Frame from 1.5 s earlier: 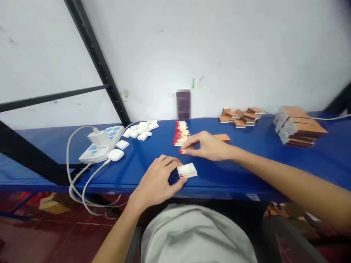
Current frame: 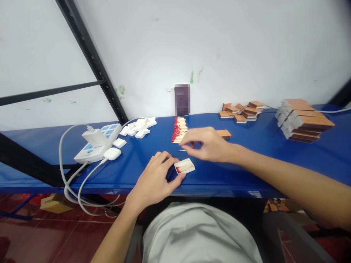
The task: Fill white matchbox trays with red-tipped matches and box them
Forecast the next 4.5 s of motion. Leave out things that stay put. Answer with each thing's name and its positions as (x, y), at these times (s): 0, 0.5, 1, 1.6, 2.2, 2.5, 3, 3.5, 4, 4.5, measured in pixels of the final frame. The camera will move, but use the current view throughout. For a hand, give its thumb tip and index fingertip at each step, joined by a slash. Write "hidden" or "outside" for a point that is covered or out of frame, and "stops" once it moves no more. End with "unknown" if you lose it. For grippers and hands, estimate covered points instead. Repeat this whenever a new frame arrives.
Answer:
white matchbox tray: (185, 167) (184, 164) (180, 161) (181, 163) (185, 166) stops
left hand: (184, 174)/(182, 166) (182, 171)/(182, 160) (178, 168)/(177, 159) (180, 168)/(178, 161) (183, 172)/(182, 164) stops

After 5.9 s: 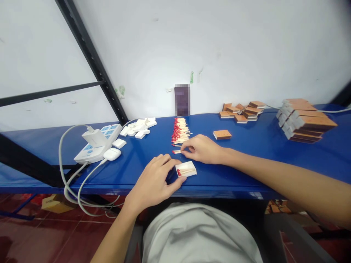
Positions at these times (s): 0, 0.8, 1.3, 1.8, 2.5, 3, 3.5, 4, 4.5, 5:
left hand: (185, 177)/(182, 168) (184, 176)/(182, 168) (184, 176)/(182, 168) (184, 175)/(182, 167) (173, 149)/(175, 146) (175, 144)/(175, 146) (173, 148)/(174, 151) (171, 143)/(172, 143) (172, 144)/(173, 146) (172, 146)/(174, 147)
right hand: (184, 152)/(183, 155) (182, 153)/(176, 152) (182, 149)/(179, 148) (179, 151)/(174, 144) (183, 146)/(177, 144) (182, 144)/(180, 145) (183, 143)/(182, 145) (184, 143)/(183, 145) stops

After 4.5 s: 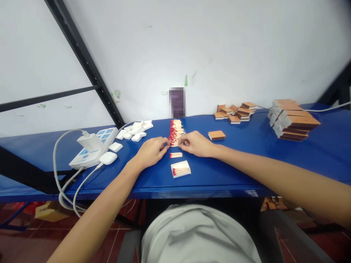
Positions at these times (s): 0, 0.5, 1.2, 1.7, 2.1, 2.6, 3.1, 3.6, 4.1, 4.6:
left hand: (168, 146)/(169, 148) (168, 148)/(171, 149) (164, 148)/(169, 146) (165, 149)/(171, 149) (166, 152)/(172, 152) (169, 151)/(173, 152) (176, 156)/(172, 154) (173, 152)/(172, 154) (174, 152)/(172, 153) (176, 152)/(176, 150)
right hand: (181, 146)/(179, 148) (181, 147)/(178, 149) (183, 147)/(178, 148) (181, 148)/(176, 148) (181, 150)/(179, 153) (184, 149)/(179, 150) (177, 156)/(179, 155) (179, 152)/(182, 154) stops

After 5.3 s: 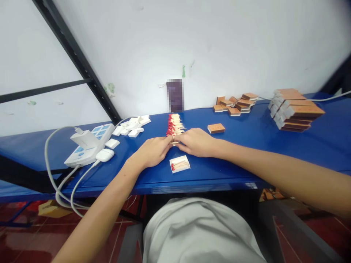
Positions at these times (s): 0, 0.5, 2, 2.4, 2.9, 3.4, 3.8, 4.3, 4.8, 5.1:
bunch of red-tipped matches: (175, 143) (176, 144) (178, 161) (177, 162) (178, 163) (178, 164) (179, 162) hidden hidden hidden
left hand: (173, 145)/(173, 146) (173, 145)/(172, 147) (172, 167)/(172, 158) (172, 168)/(175, 161) (172, 170)/(176, 163) stops
right hand: (178, 144)/(177, 143) (178, 145)/(179, 144) (180, 158)/(180, 155) (181, 158)/(182, 160) (181, 161)/(184, 162) (182, 160)/(187, 163) (177, 167)/(183, 163) (184, 140)/(177, 136) (189, 132)/(184, 131) (188, 135)/(189, 135)

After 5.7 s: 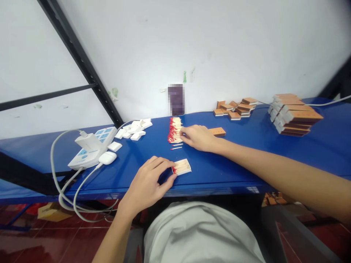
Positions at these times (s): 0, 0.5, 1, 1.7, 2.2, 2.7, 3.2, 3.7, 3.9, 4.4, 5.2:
right hand: (181, 136)/(183, 138) (184, 139)/(189, 141) (189, 137)/(190, 137) (187, 136)/(187, 138) (188, 137)/(184, 135) (189, 138)/(184, 137) (188, 140)/(187, 140) (184, 143)/(185, 144) (182, 142)/(182, 144) (181, 137)/(179, 138) (180, 142)/(175, 143)

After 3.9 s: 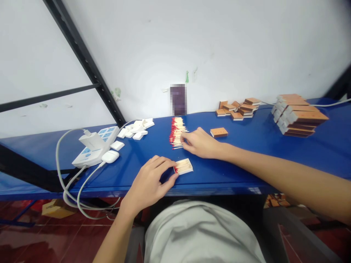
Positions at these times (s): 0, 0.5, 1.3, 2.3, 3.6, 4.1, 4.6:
right hand: (183, 142)/(183, 144) (183, 137)/(181, 138) (182, 142)/(177, 143) (183, 148)/(178, 150) (185, 150)/(177, 153) (185, 151)/(176, 153) (185, 148)/(180, 152)

